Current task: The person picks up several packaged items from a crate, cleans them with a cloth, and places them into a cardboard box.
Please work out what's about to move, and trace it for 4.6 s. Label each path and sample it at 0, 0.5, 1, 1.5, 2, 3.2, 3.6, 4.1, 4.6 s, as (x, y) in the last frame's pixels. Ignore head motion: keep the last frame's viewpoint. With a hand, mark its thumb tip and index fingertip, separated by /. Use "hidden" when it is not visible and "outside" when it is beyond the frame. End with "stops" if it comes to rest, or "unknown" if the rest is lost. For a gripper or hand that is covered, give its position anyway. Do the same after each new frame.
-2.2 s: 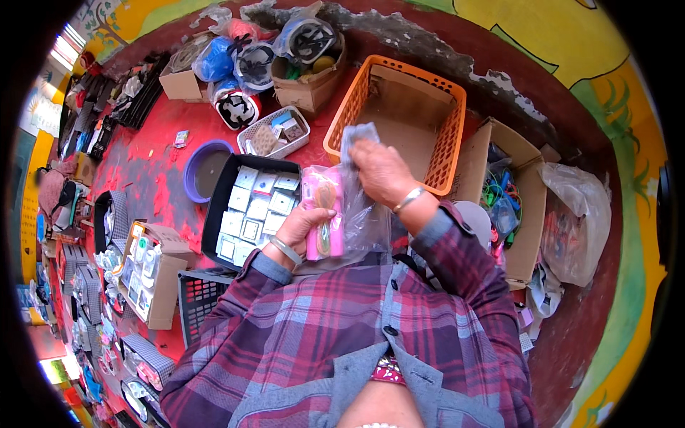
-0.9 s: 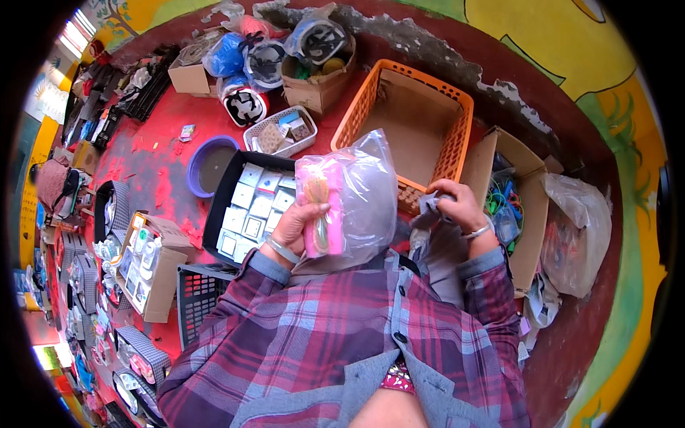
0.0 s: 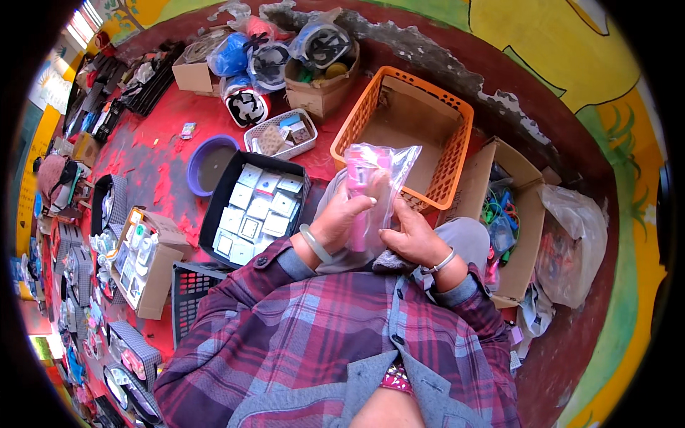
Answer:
narrow pink jump rope pack in clear bag: (371, 193) (374, 175) (393, 203) (393, 233) (392, 202) (401, 163) (398, 162) (419, 165) (395, 170)
grey cleaning cloth: (394, 260) (391, 227) (386, 187) (419, 182) (404, 171) (368, 190) (386, 195) (399, 196) (472, 195)
left hand: (376, 199)/(378, 172) (374, 182)/(382, 172) (381, 187)/(401, 186) (394, 227)/(411, 209) (379, 178)/(397, 172) (374, 181)/(406, 183) (403, 209)/(406, 196) (404, 196)/(412, 195) (392, 161)/(397, 164)
right hand: (383, 228)/(386, 188) (369, 237)/(368, 212) (383, 217)/(386, 184) (410, 168)/(400, 162) (417, 165)/(415, 137) (398, 172)/(397, 146) (402, 201)/(418, 177) (434, 198)/(423, 206) (499, 192)/(484, 187)

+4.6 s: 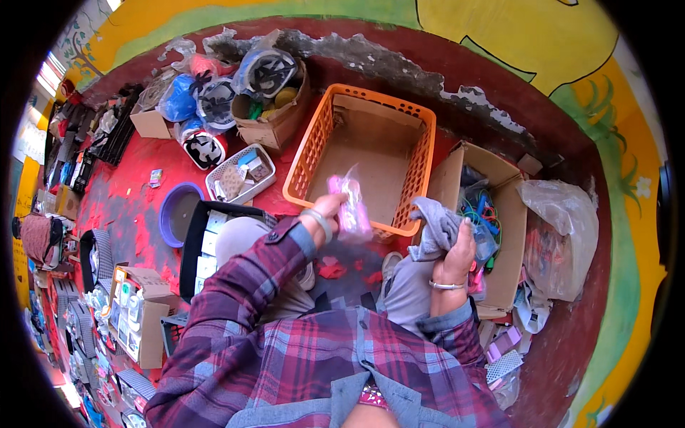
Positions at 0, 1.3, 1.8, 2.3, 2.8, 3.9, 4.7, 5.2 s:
narrow pink jump rope pack in clear bag: (350, 207) (348, 150) stops
grey cleaning cloth: (433, 227) (506, 278) (473, 313) (490, 312) (511, 310) (445, 317) (406, 303) (404, 302)
coiled jump rope with round pink card in clear bag: (477, 282) (477, 282) (477, 282) (459, 287) (518, 278) (350, 270) (373, 282) (371, 274)
left hand: (348, 194)/(355, 196) (345, 151)/(345, 150) (358, 233)/(360, 236) (367, 231)/(369, 233) (380, 234)/(383, 235) (352, 251)/(372, 232) (362, 268)/(371, 235) (367, 272)/(364, 222)
right hand: (465, 219)/(447, 216) (542, 287)/(538, 273) (470, 286)/(478, 284) (461, 288)/(465, 286) (522, 283)/(518, 276) (460, 277)/(462, 261) (415, 256)/(407, 257) (412, 260)/(403, 249)

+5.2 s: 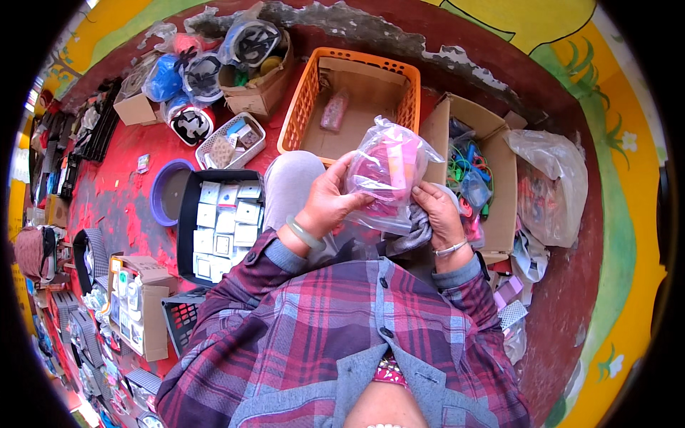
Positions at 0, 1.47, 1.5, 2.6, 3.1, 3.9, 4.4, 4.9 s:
grey cleaning cloth: (412, 232) (405, 235) (405, 235) (410, 235) (414, 230) (503, 162) (481, 156) (464, 176)
coiled jump rope with round pink card in clear bag: (386, 174) (405, 181) (405, 181) (399, 182) (406, 164) (357, 166) (355, 173) (358, 176)
left hand: (374, 198)/(366, 153) (372, 177)/(384, 167) (371, 179)/(383, 169) (364, 184)/(370, 184) (353, 170)/(346, 151) (343, 183)/(357, 162) (336, 175)/(353, 158) (330, 171)/(350, 155)
right hand: (415, 188)/(404, 180) (423, 194)/(418, 184) (424, 195)/(418, 185) (421, 200)/(413, 195) (423, 185)/(422, 186) (542, 156)/(522, 141) (533, 143)/(504, 122) (509, 166)/(485, 149)

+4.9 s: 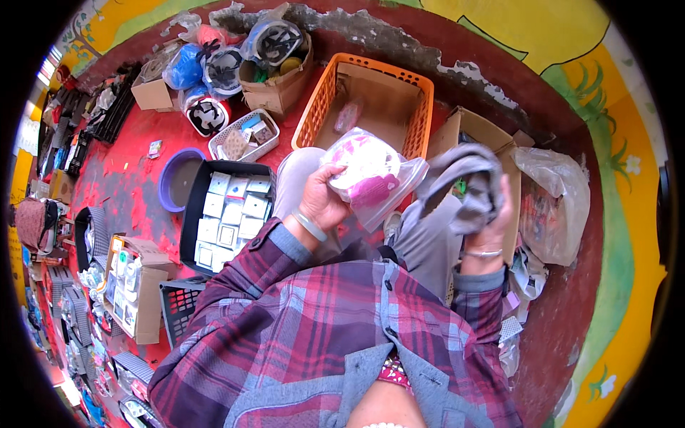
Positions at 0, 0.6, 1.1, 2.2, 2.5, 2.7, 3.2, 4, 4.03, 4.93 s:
grey cleaning cloth: (469, 184) (385, 183) (416, 159) (405, 183) (462, 159) (491, 174) (397, 202) (407, 203) (412, 201) (411, 199)
coiled jump rope with round pink card in clear bag: (369, 173) (368, 175) (389, 211) (378, 231) (379, 225) (378, 224) (379, 225) (373, 211) (374, 206) (374, 200)
left hand: (343, 168)/(362, 155) (388, 207)/(393, 168) (386, 230)/(406, 201) (387, 226)/(398, 209) (380, 203)/(392, 199) (377, 196)/(390, 196) (379, 197)/(386, 196) (360, 179)/(361, 186) (353, 174)/(356, 182) (347, 163)/(371, 172)
right hand: (512, 176)/(490, 159) (375, 219)/(385, 176) (426, 160)/(416, 167) (399, 182)/(409, 174) (486, 156)/(479, 134) (527, 169)/(497, 146) (411, 189)/(389, 173) (396, 207)/(400, 191) (400, 206)/(405, 190) (410, 176)/(411, 162)

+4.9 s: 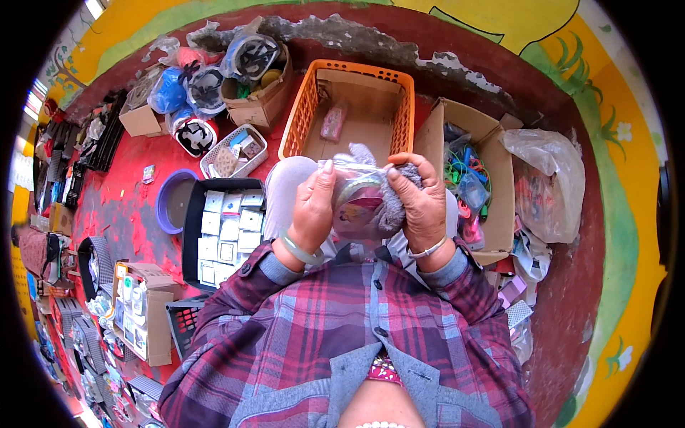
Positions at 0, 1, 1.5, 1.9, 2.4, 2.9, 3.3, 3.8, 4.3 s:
grey cleaning cloth: (394, 195) (370, 169) (351, 196) (473, 177) (425, 196) (404, 197) (416, 203) (475, 179) (402, 203)
coiled jump rope with round pink card in clear bag: (358, 200) (381, 187) (354, 174) (326, 154) (340, 143) (358, 153) (371, 162) (348, 157) (365, 171)
left hand: (327, 167)/(353, 173) (339, 167)/(367, 168) (319, 162)/(347, 158) (303, 148)/(319, 137) (315, 143)/(333, 128) (354, 167)/(361, 147) (360, 170)/(370, 157) (333, 161)/(343, 146) (360, 180)/(366, 162)
right hand: (391, 173)/(391, 159) (348, 220)/(353, 178) (364, 229)/(350, 201) (512, 170)/(490, 144) (451, 169)/(425, 139) (437, 155)/(419, 152) (446, 155)/(427, 164) (504, 166)/(483, 144) (416, 163)/(409, 180)

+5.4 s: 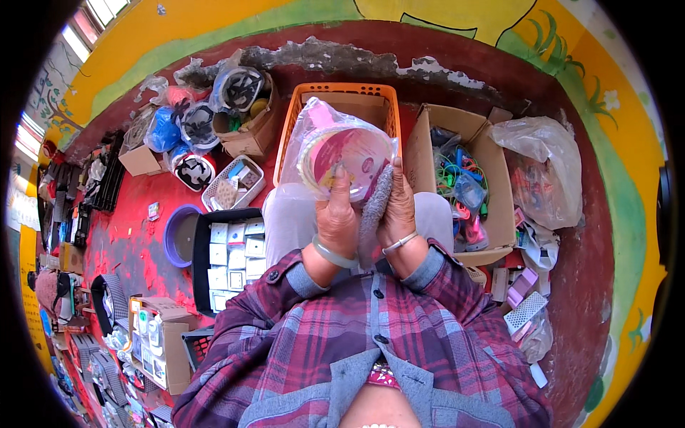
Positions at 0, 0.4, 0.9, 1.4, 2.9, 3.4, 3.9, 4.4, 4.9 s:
grey cleaning cloth: (374, 212) (381, 204) (405, 199) (395, 186) (392, 169) (405, 167) (364, 199) (407, 149) (388, 161)
coiled jump rope with round pink card in clear bag: (340, 157) (347, 165) (312, 150) (317, 146) (349, 178) (372, 185) (348, 182) (360, 197) (374, 220)
left hand: (337, 169)/(349, 155) (334, 169)/(350, 157) (287, 157)/(296, 141) (294, 156)/(309, 136) (347, 191)/(363, 183) (360, 182)/(366, 173) (318, 180)/(354, 170) (335, 195)/(365, 184) (379, 230)/(391, 216)
right hand: (406, 160)/(374, 154) (393, 165)/(384, 183) (424, 163)/(419, 175) (430, 161)/(388, 155) (393, 157)/(394, 143) (402, 176)/(396, 158) (366, 213)/(370, 179) (410, 154)/(410, 130) (380, 175)/(385, 142)

